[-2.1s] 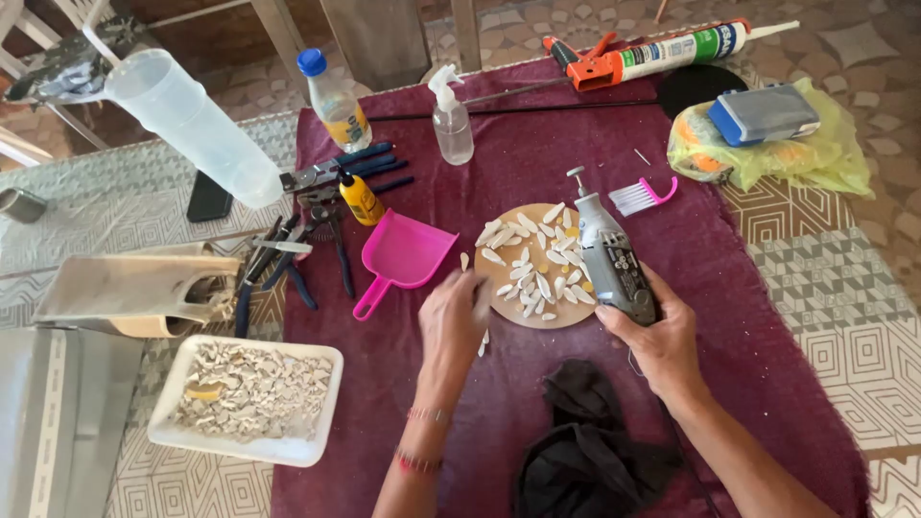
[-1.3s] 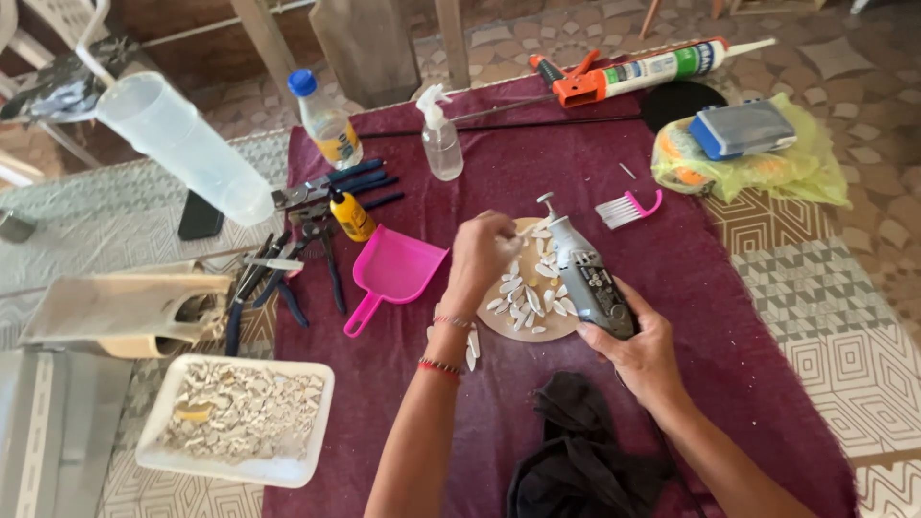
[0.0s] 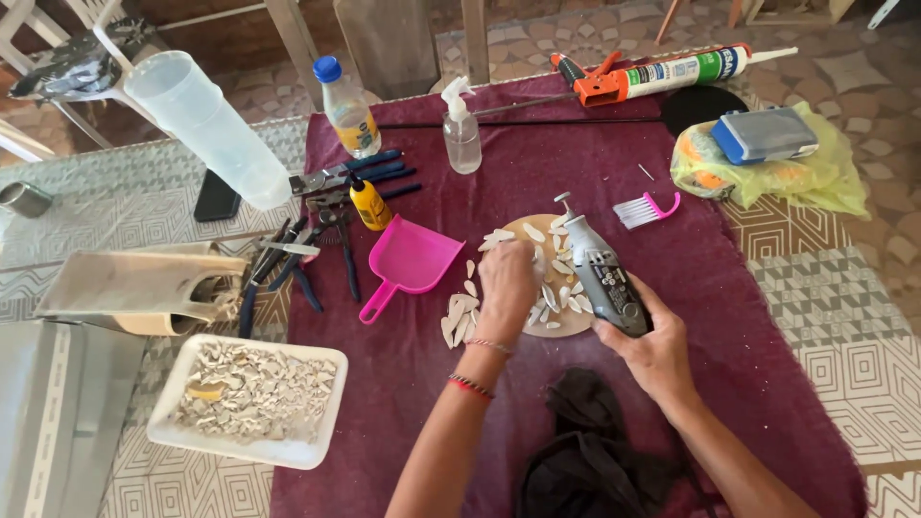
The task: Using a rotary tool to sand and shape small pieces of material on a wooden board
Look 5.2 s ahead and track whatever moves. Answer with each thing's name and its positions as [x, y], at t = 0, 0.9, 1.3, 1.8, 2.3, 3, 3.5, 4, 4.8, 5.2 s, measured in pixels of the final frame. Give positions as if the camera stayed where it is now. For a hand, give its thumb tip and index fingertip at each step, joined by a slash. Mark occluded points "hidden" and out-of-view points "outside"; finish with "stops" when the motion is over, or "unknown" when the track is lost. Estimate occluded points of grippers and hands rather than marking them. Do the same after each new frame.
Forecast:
grey and black rotary tool: [603, 276] [579, 295] [552, 325] [544, 335] [543, 333] [544, 335] [544, 340] [552, 330] [559, 322] [552, 329]
small white petal-shaped piece: hidden [482, 266] [471, 283] [472, 281] [470, 282] [471, 282] [471, 281] [474, 281] [463, 282] [461, 285]
left hand: [534, 273]/[534, 270] [487, 278]/[475, 261] [469, 293]/[455, 285] [472, 295]/[445, 302] [472, 295]/[444, 304] [471, 296]/[442, 303] [472, 295]/[441, 303] [471, 294]/[444, 306] [452, 283]/[451, 269] [452, 285]/[442, 280]
right hand: [596, 323]/[622, 280] [576, 345]/[599, 293] [561, 368]/[571, 307] [557, 376]/[559, 313] [557, 376]/[561, 313] [558, 376]/[562, 313] [557, 381]/[557, 315] [561, 374]/[567, 312] [565, 369]/[572, 312] [561, 378]/[562, 314]

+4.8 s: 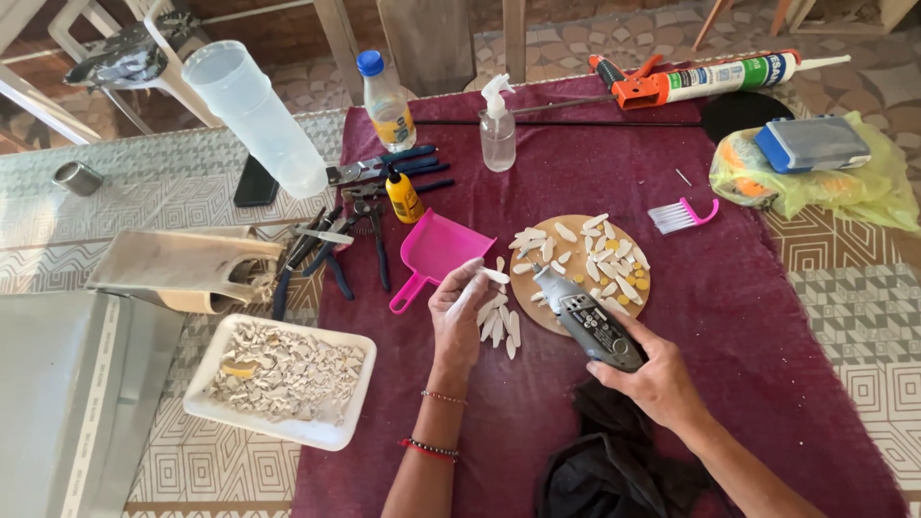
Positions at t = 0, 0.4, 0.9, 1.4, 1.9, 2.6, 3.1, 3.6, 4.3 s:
left hand: [483, 275]/[482, 262] [483, 277]/[473, 272] [474, 275]/[468, 260] [474, 273]/[475, 280] [480, 275]/[484, 267] [490, 280]/[479, 268] [493, 282]/[470, 277] stops

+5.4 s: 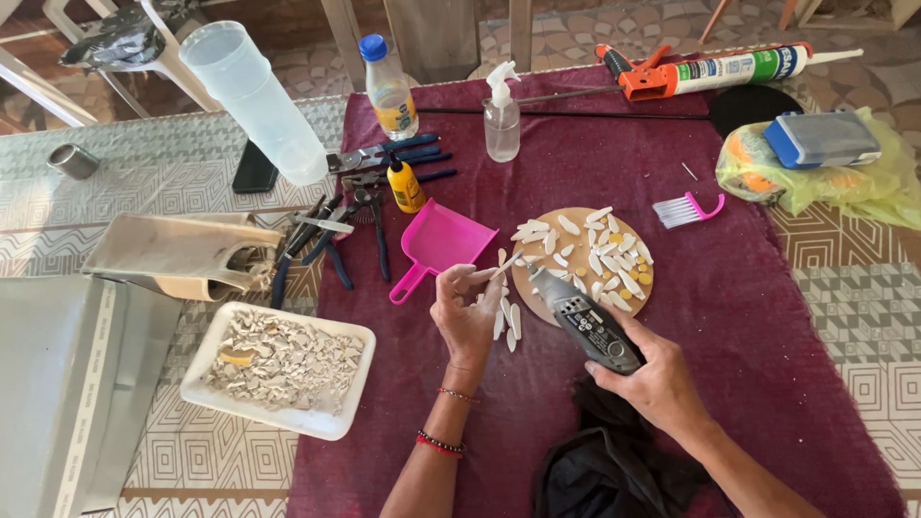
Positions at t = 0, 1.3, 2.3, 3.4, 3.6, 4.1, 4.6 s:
small white petal-shaped piece: [508, 263] [507, 265] [506, 267] [508, 265] [507, 268] [494, 263] [490, 268]
left hand: [501, 276]/[472, 270] [503, 277]/[470, 278] [505, 280]/[472, 283] [504, 280]/[473, 283] [505, 277]/[474, 270] [484, 270]/[483, 258] [490, 269]/[481, 246]

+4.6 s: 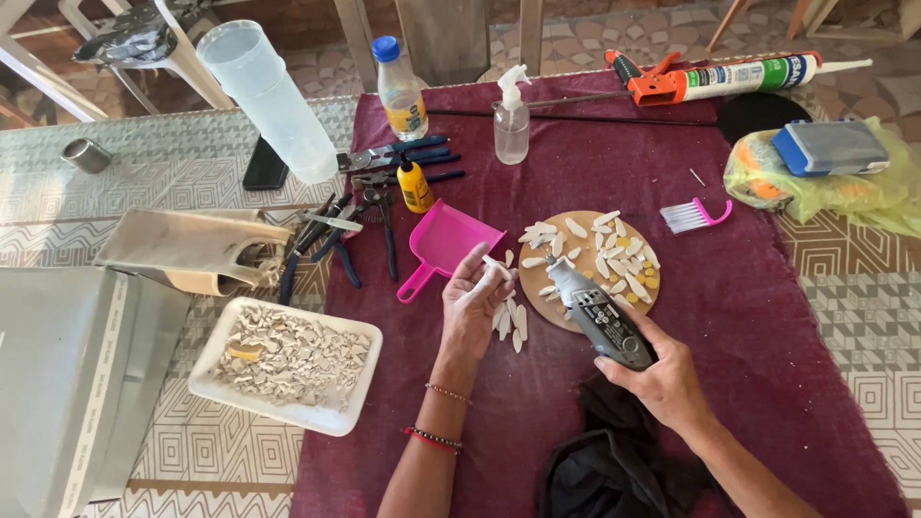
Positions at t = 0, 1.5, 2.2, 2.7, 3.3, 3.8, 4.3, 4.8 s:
grey and black rotary tool: [600, 315] [585, 332] stops
small white petal-shaped piece: [497, 268] [506, 272] [513, 276] [516, 279] [513, 277] [509, 275] [514, 280] [516, 280]
left hand: [497, 269]/[488, 246] [503, 278]/[499, 269] [510, 282]/[505, 274] [515, 286]/[511, 277] [511, 283]/[505, 274] [505, 280]/[501, 271] [512, 284]/[506, 277] [514, 285]/[507, 279]

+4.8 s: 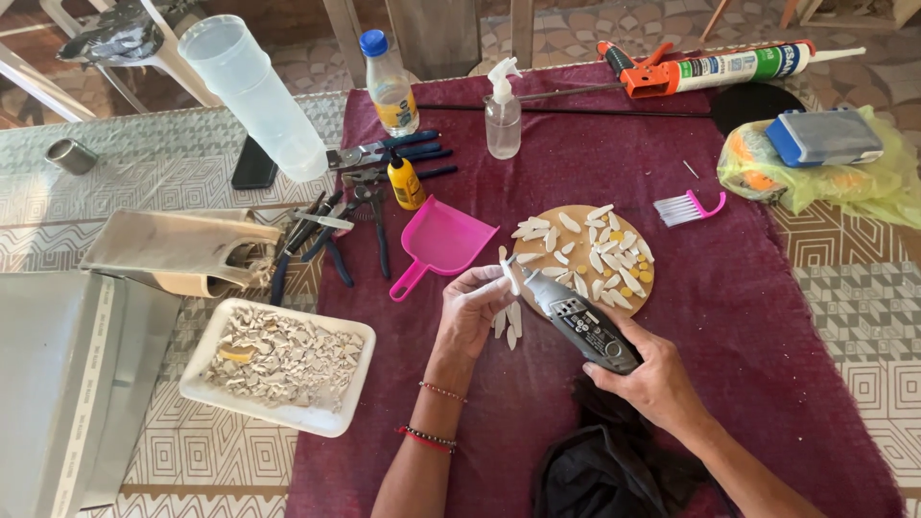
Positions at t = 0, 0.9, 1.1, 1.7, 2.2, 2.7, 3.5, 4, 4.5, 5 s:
small white petal-shaped piece: [509, 276] [493, 267] [492, 266] [501, 271] [507, 275] [510, 278] [502, 266] [510, 258] stops
left hand: [507, 282]/[500, 275] [492, 273]/[484, 266] [490, 273]/[481, 265] [499, 276]/[493, 269] [507, 278]/[502, 274] [512, 282]/[505, 277] [501, 272]/[502, 263] [502, 272]/[495, 266] [501, 273]/[499, 274] [503, 274]/[500, 273]

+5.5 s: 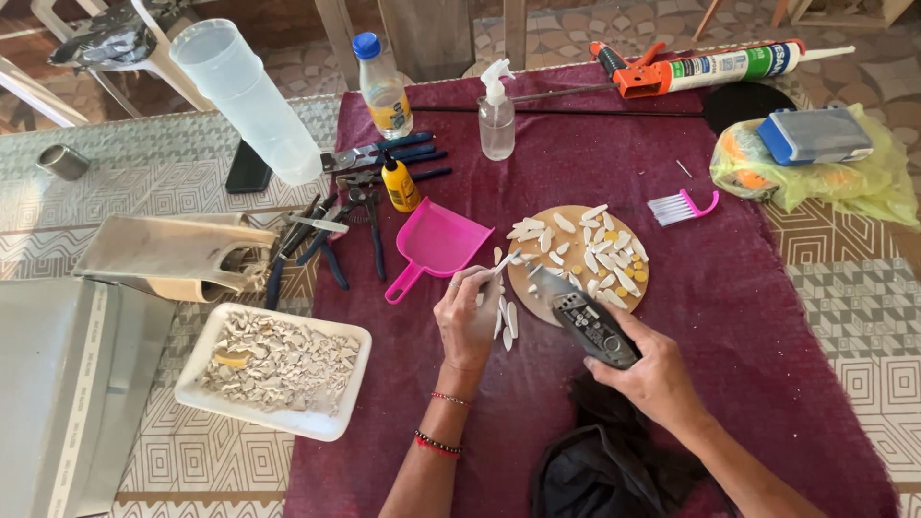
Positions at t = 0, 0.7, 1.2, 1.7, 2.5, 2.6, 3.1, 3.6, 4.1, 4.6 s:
grey and black rotary tool: [584, 317] [580, 322] [584, 319] [584, 317] [572, 330] stops
small white petal-shaped piece: [505, 262] [501, 266] [507, 263] [491, 268] [477, 270] [478, 270] [482, 272] [491, 275] [500, 281] [501, 282]
left hand: [497, 275]/[493, 276] [498, 276]/[496, 275] [497, 276]/[497, 274] [479, 268]/[477, 257] [467, 267]/[461, 258] [467, 268]/[463, 258] [476, 271]/[469, 262] [484, 275]/[478, 267] [493, 279]/[487, 271] [494, 281]/[488, 273]
right hand: [589, 364]/[598, 301] [587, 368]/[592, 305] [588, 365]/[597, 300] [588, 365]/[593, 303] [582, 378]/[582, 309] stops

